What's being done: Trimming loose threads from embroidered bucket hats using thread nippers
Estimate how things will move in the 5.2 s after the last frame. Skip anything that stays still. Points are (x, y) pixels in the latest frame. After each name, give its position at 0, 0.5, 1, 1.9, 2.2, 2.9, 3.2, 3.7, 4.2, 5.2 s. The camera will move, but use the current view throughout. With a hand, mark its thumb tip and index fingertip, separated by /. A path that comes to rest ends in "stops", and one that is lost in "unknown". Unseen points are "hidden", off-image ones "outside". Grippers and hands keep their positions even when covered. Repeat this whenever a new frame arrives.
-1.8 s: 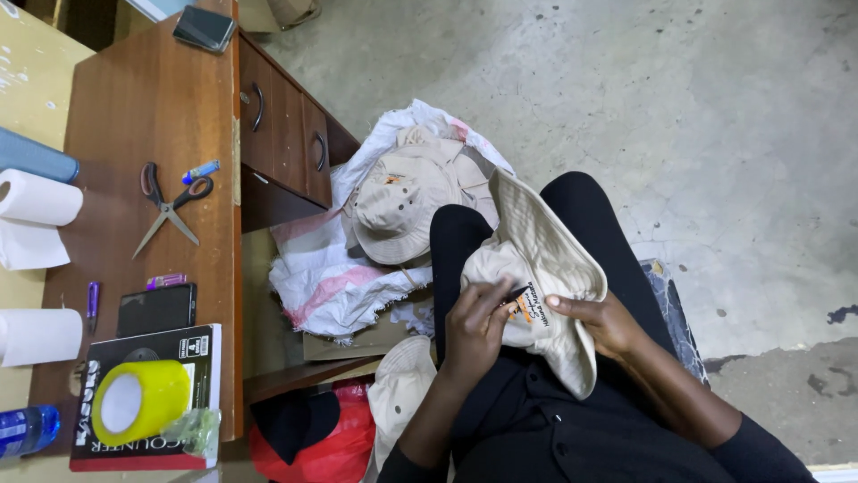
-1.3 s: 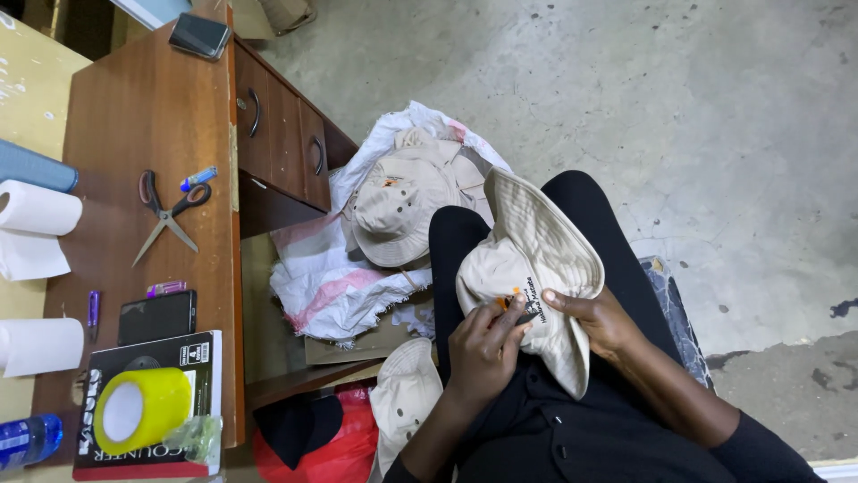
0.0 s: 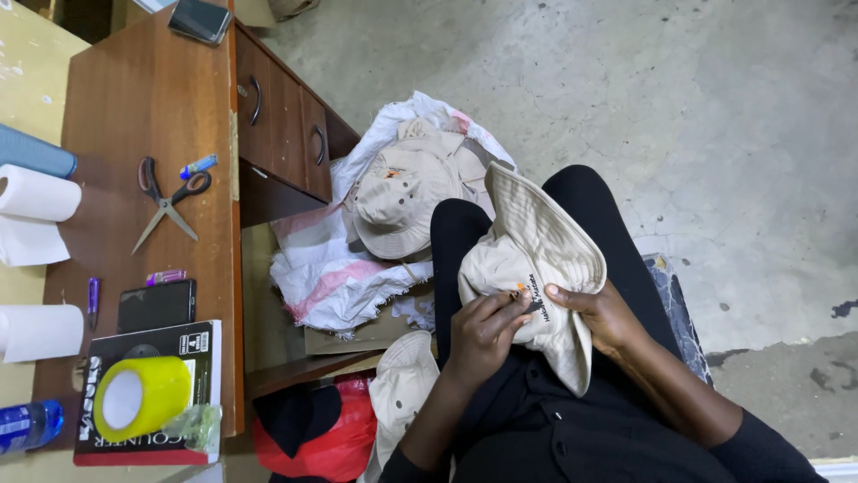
beige embroidered bucket hat: (534, 271) (536, 272) (538, 269) (564, 266) (553, 259) (543, 265) (529, 276) (543, 265) (559, 264) (560, 268)
black thread nippers: (530, 309) (526, 305) (530, 302) hidden hidden hidden hidden (488, 321) (502, 307) (502, 304)
left hand: (532, 315)/(532, 295) (532, 313)/(528, 295) (531, 308)/(530, 294) (430, 271)/(409, 248) (465, 286)/(466, 258) (491, 307)/(506, 287) (490, 289)/(501, 260) (501, 316)/(480, 276) (508, 318)/(488, 291) (506, 314)/(495, 294)
right hand: (539, 285)/(546, 260) (535, 289)/(545, 258) (538, 289)/(549, 256) (597, 270)/(562, 278) (588, 272)/(541, 282) (560, 268)/(553, 263) (520, 315)/(511, 287) (557, 291)/(532, 292) (572, 283)/(547, 277) (570, 287)/(543, 280)

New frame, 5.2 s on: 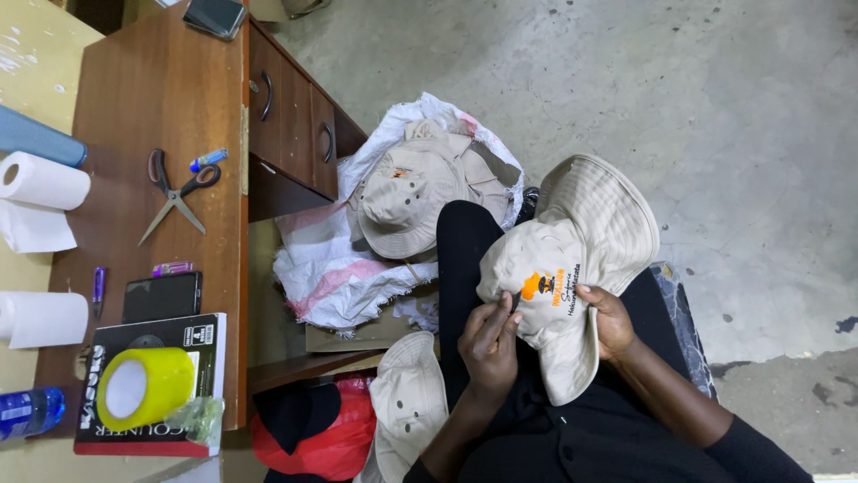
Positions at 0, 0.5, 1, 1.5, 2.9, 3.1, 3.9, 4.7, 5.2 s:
beige embroidered bucket hat: (568, 271) (541, 235) (557, 255) (562, 252) (542, 263) (542, 261) (546, 272) (539, 272) (535, 267)
black thread nippers: (512, 305) (442, 322) hidden hidden (515, 273) (505, 265) (508, 260) (471, 263) (451, 281)
white embroidery backing paper: hidden hidden (551, 292) (559, 286) (548, 290) (545, 282) (555, 285) (533, 278) (512, 280)
left hand: (515, 315)/(505, 294) (476, 315)/(441, 281) (530, 282)/(536, 276) (524, 269)/(537, 253) (540, 271)/(535, 274) (529, 261)/(520, 266) (527, 262)/(527, 266) (493, 257)/(496, 263) (469, 284)/(469, 287)
right hand: (579, 290)/(551, 283) (548, 281)/(562, 284) (540, 341)/(530, 329) (558, 329)/(553, 325) (547, 269)/(540, 267) (562, 254)/(554, 251) (608, 315)/(620, 322) (547, 260)/(543, 254) (539, 268)/(530, 253)

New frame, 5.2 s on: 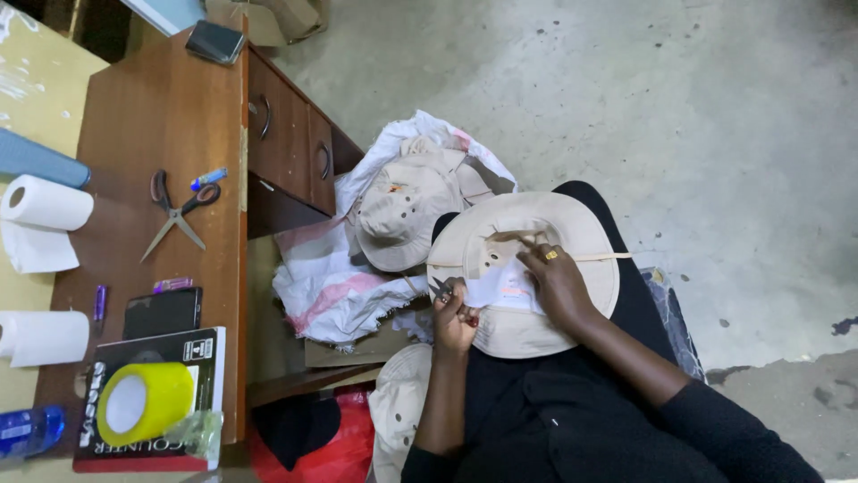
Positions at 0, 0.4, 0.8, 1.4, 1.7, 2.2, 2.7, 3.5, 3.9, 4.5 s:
beige embroidered bucket hat: (523, 272) (520, 267) (525, 261) (536, 263) (544, 269) (540, 272) (538, 269) (535, 268) stops
black thread nippers: (442, 288) (437, 271) (449, 271) hidden hidden hidden hidden hidden hidden hidden
white embroidery backing paper: (501, 286) (503, 280) (511, 277) (540, 275) (468, 266) (500, 291) (508, 288) (505, 287) (511, 276) (485, 299)
left hand: (460, 291)/(460, 294) (464, 262)/(460, 262) (479, 270)/(477, 263) (533, 298)/(529, 298) (455, 250)/(453, 252) (509, 293)/(517, 281) (520, 289)/(520, 282) (519, 275)/(513, 271) (524, 264)/(519, 267) (495, 280)/(499, 288)
right hand: (526, 273)/(517, 259) (501, 325)/(493, 296) (520, 314)/(510, 296) (536, 313)/(536, 298) (553, 328)/(542, 317) (541, 326)/(550, 316) (515, 280)/(507, 276) (522, 263)/(522, 263) stops

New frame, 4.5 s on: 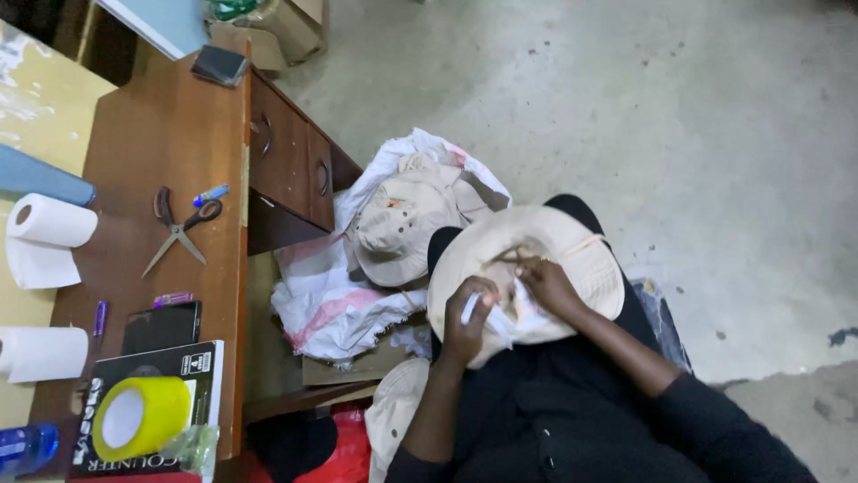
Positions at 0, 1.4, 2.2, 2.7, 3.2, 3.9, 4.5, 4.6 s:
beige embroidered bucket hat: (526, 276) (530, 287) (523, 286) (534, 280) (552, 262) (542, 270) (477, 333) (458, 356)
black thread nippers: hidden hidden hidden (504, 297) hidden hidden (461, 328) (433, 343)
white embroidery backing paper: (480, 311) (520, 306) (547, 313) (516, 279) (408, 270) hidden hidden hidden
left hand: (488, 292)/(493, 300) (527, 298)/(524, 302) (563, 320)/(557, 319) (521, 288)/(503, 259) (416, 270)/(411, 267) (376, 302)/(379, 302) (450, 326)/(451, 317) (419, 350)/(424, 343)
right hand: (518, 275)/(516, 277) (580, 242)/(574, 257) (626, 199)/(621, 211) (521, 264)/(518, 247) (486, 292)/(481, 265) (510, 315)/(498, 287) (525, 292)/(496, 300) (522, 300)/(509, 306)

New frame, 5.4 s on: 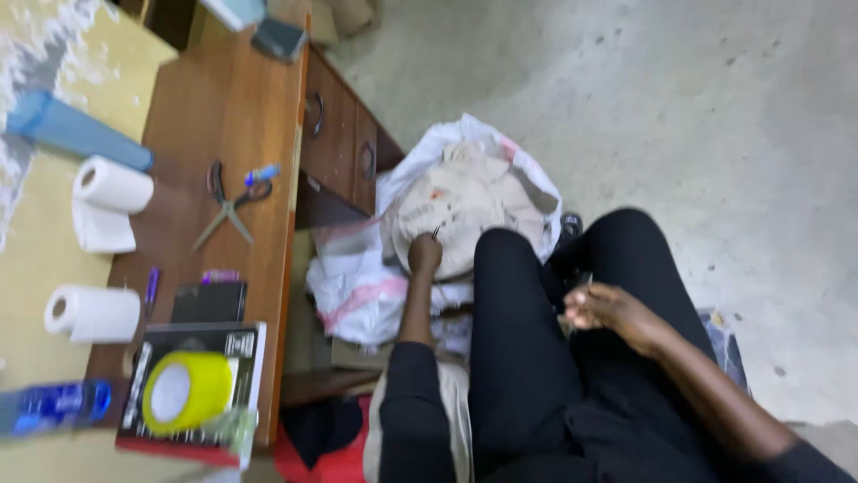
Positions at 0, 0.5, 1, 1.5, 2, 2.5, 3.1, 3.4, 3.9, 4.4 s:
beige embroidered bucket hat: (449, 219) (440, 202) (599, 277) (631, 346) (635, 335) (632, 328) (631, 339) (630, 337) (631, 340) (637, 348)
black thread nippers: (434, 235) hidden hidden hidden hidden (532, 357) (566, 363) (563, 364) (569, 369) (594, 393)
left hand: (436, 239)/(433, 242) (415, 202)/(416, 202) (497, 272)/(502, 260) (557, 365)/(570, 344) (608, 402)/(618, 376) (542, 367)/(523, 320) (552, 375)/(558, 348) (545, 371)/(559, 357) (556, 371)/(565, 355) (592, 405)/(583, 384)
right hand: (579, 296)/(566, 301) (585, 287)/(574, 297) (667, 268)/(604, 280) (715, 341)/(638, 316) (664, 371)/(626, 345) (617, 361)/(599, 352) (620, 366)/(596, 352) (620, 368)/(592, 353) (620, 366)/(600, 353) (611, 372)/(591, 352)

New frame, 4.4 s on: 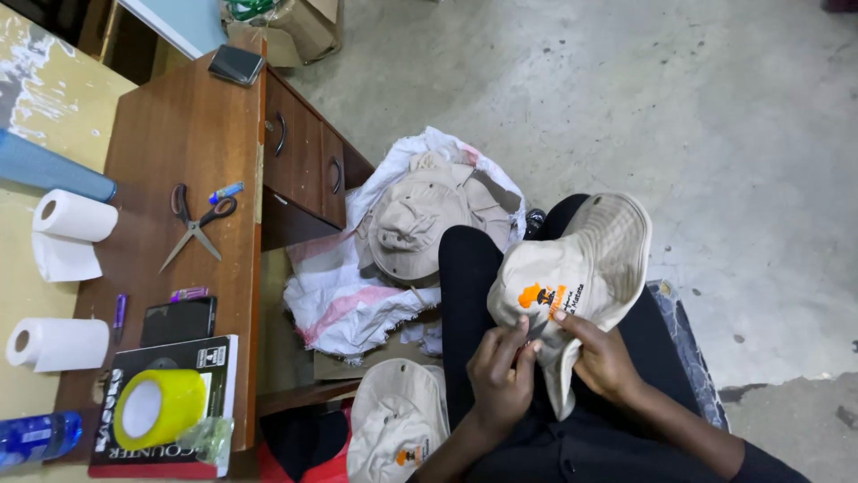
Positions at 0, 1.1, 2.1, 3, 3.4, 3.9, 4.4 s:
beige embroidered bucket hat: (570, 288) (568, 294) (548, 294) stops
black thread nippers: (534, 331) (529, 324) (518, 331) stops
left hand: (534, 343)/(524, 324) (526, 339)/(516, 316) (509, 342)/(506, 318) stops
right hand: (554, 319)/(537, 305) (547, 327)/(538, 313) (553, 327)/(547, 299) (556, 339)/(548, 316) (560, 345)/(552, 320) (563, 338)/(549, 319) (555, 326)/(546, 297)

